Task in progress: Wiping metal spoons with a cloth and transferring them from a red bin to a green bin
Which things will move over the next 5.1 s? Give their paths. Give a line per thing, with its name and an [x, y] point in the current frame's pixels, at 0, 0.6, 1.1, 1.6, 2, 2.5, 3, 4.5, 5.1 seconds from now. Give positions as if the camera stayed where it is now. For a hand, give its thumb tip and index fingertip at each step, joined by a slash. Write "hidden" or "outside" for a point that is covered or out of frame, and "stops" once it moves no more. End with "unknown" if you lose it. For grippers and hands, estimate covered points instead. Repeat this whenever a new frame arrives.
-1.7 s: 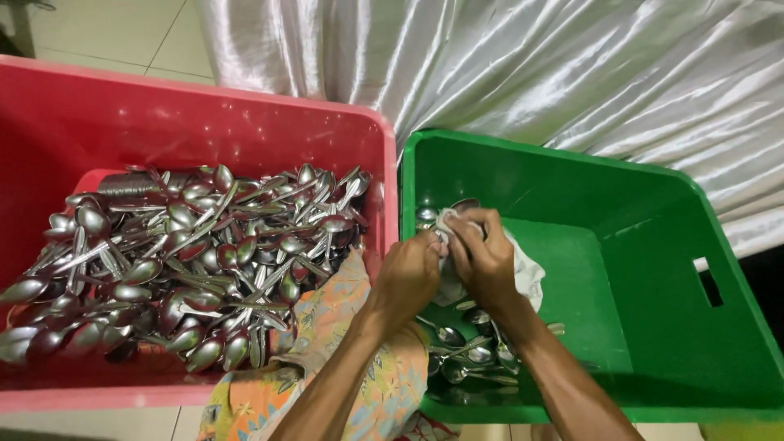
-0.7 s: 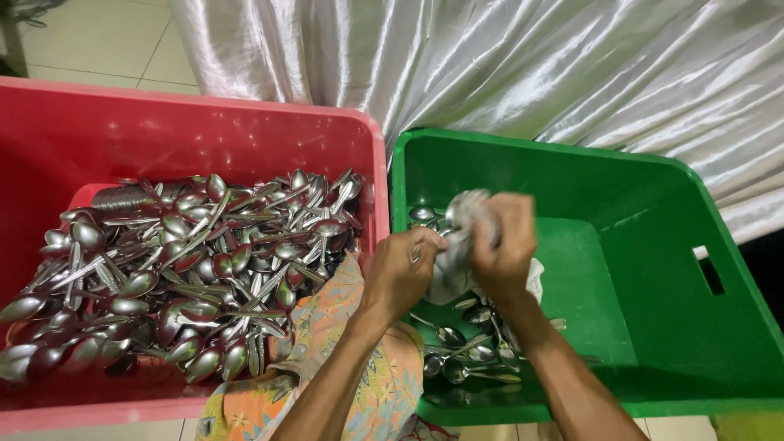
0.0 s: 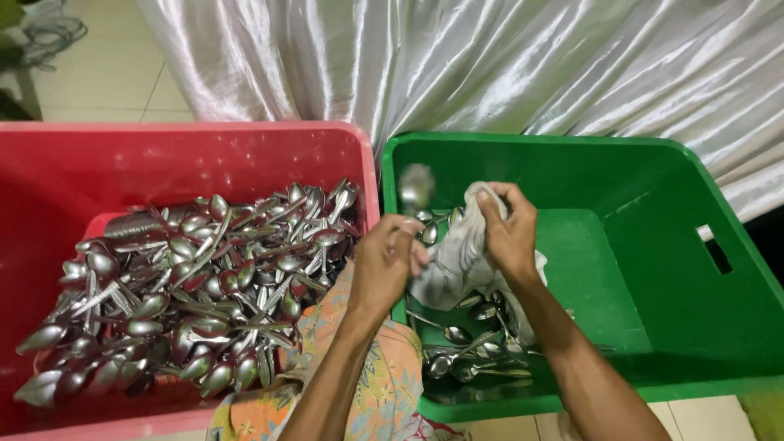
white patterned cloth: [463, 255] [452, 267] [482, 259] [459, 254] [478, 248] [471, 253] [516, 268] [474, 254] [470, 257]
metal spoon: [413, 211] [397, 220] [454, 233] [436, 234] [448, 226] [425, 205] [436, 224] [256, 210] [199, 237]
left hand: [408, 235]/[424, 230] [408, 216]/[406, 211] [436, 255]/[439, 258] [429, 261]/[431, 266] [424, 258]/[426, 267] [416, 237]/[430, 251] [411, 237]/[430, 267] [428, 238]/[417, 222] [441, 340]/[429, 334]
right hand: [479, 197]/[478, 191] [451, 227]/[442, 218] [484, 207]/[479, 200] [459, 209]/[459, 202] [507, 188]/[510, 182] [494, 196]/[500, 192] [434, 248]/[434, 241] [495, 194]/[501, 190] [500, 191]/[505, 188]

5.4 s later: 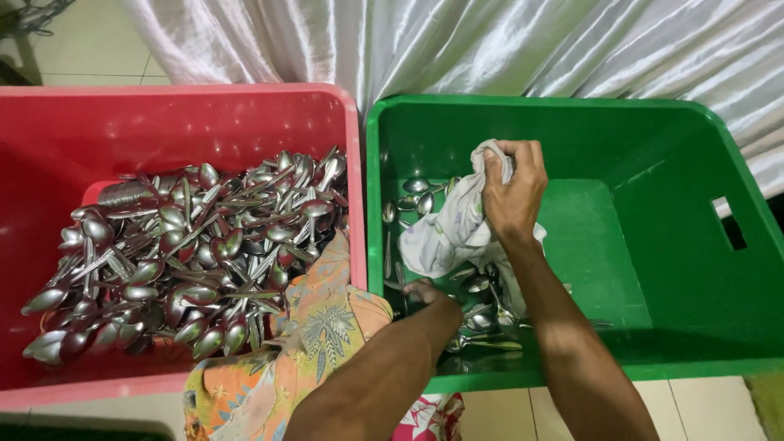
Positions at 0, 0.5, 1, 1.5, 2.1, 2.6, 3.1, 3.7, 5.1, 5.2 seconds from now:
white patterned cloth: [462, 223] [498, 208] [434, 219] [429, 222] [433, 219] [425, 221] [431, 253] [449, 236] [426, 224] [494, 236]
metal spoon: hidden hidden [405, 197] [402, 213] [396, 205] [397, 208] [335, 189] [410, 201] [378, 189] [388, 187]
left hand: [428, 310]/[421, 305] [427, 262]/[441, 254] [392, 222]/[410, 237] [395, 226]/[407, 244] [391, 220]/[397, 233] [403, 223]/[401, 239] [366, 197]/[371, 198] [400, 237]/[411, 241] [371, 207]/[399, 227] [370, 206]/[396, 235]
right hand: [489, 154]/[495, 150] [545, 137]/[553, 132] [448, 169]/[451, 164] [433, 176]/[438, 171] [443, 173]/[451, 170] [426, 178]/[434, 180] [412, 229]/[410, 224] [448, 191]/[453, 181] [423, 209]/[420, 187] [410, 222]/[404, 203]

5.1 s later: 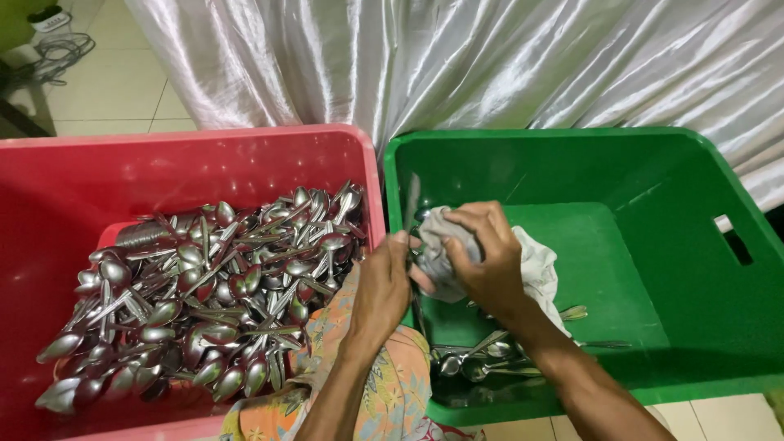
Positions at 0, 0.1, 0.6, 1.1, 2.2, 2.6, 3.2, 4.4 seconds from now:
white patterned cloth: [451, 251] [517, 260] [466, 255] [476, 251] [476, 252] [475, 250] [492, 244] [448, 244]
metal spoon: [410, 220] [420, 219] [437, 251] [258, 282] hidden hidden hidden hidden
metal spoon: hidden hidden hidden hidden hidden hidden [461, 264] [417, 225]
left hand: [400, 238]/[424, 255] [400, 236]/[423, 263] [419, 253]/[436, 283] [384, 238]/[356, 231] [416, 334]/[406, 322] [408, 328]/[404, 321] [436, 276]/[436, 284] [393, 244]/[402, 256]
right hand: [447, 237]/[445, 217] [436, 250]/[431, 232] [468, 203]/[464, 197] [505, 189]/[507, 180] [497, 191]/[498, 184] [499, 191]/[501, 183] [525, 182]/[529, 171] [465, 186]/[464, 176]

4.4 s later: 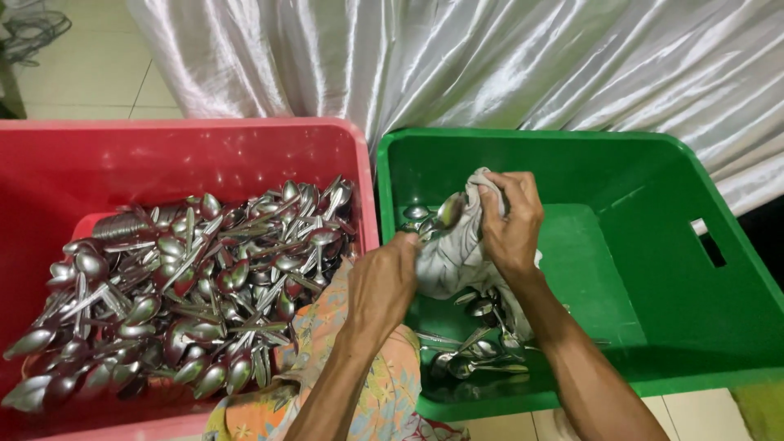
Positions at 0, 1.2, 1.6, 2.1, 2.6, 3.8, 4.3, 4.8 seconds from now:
white patterned cloth: [463, 245] [463, 245] [468, 259] [451, 273] [452, 251] [499, 264] [477, 253] [471, 254]
metal spoon: [435, 225] [426, 226] [427, 243] [368, 212] [426, 248] [413, 255] [319, 236] [150, 276]
left hand: [412, 244]/[418, 256] [411, 247]/[420, 248] [413, 255]/[423, 251] [384, 231]/[403, 224] [423, 272]/[426, 239] [413, 266]/[413, 251] [315, 211]/[333, 207] [486, 319]/[479, 319]
right hand: [483, 188]/[482, 178] [488, 192]/[490, 183] [458, 223]/[463, 200] [424, 245]/[426, 232] [454, 218]/[445, 204] [440, 225]/[433, 210] [506, 192]/[507, 184] [497, 194]/[497, 188]

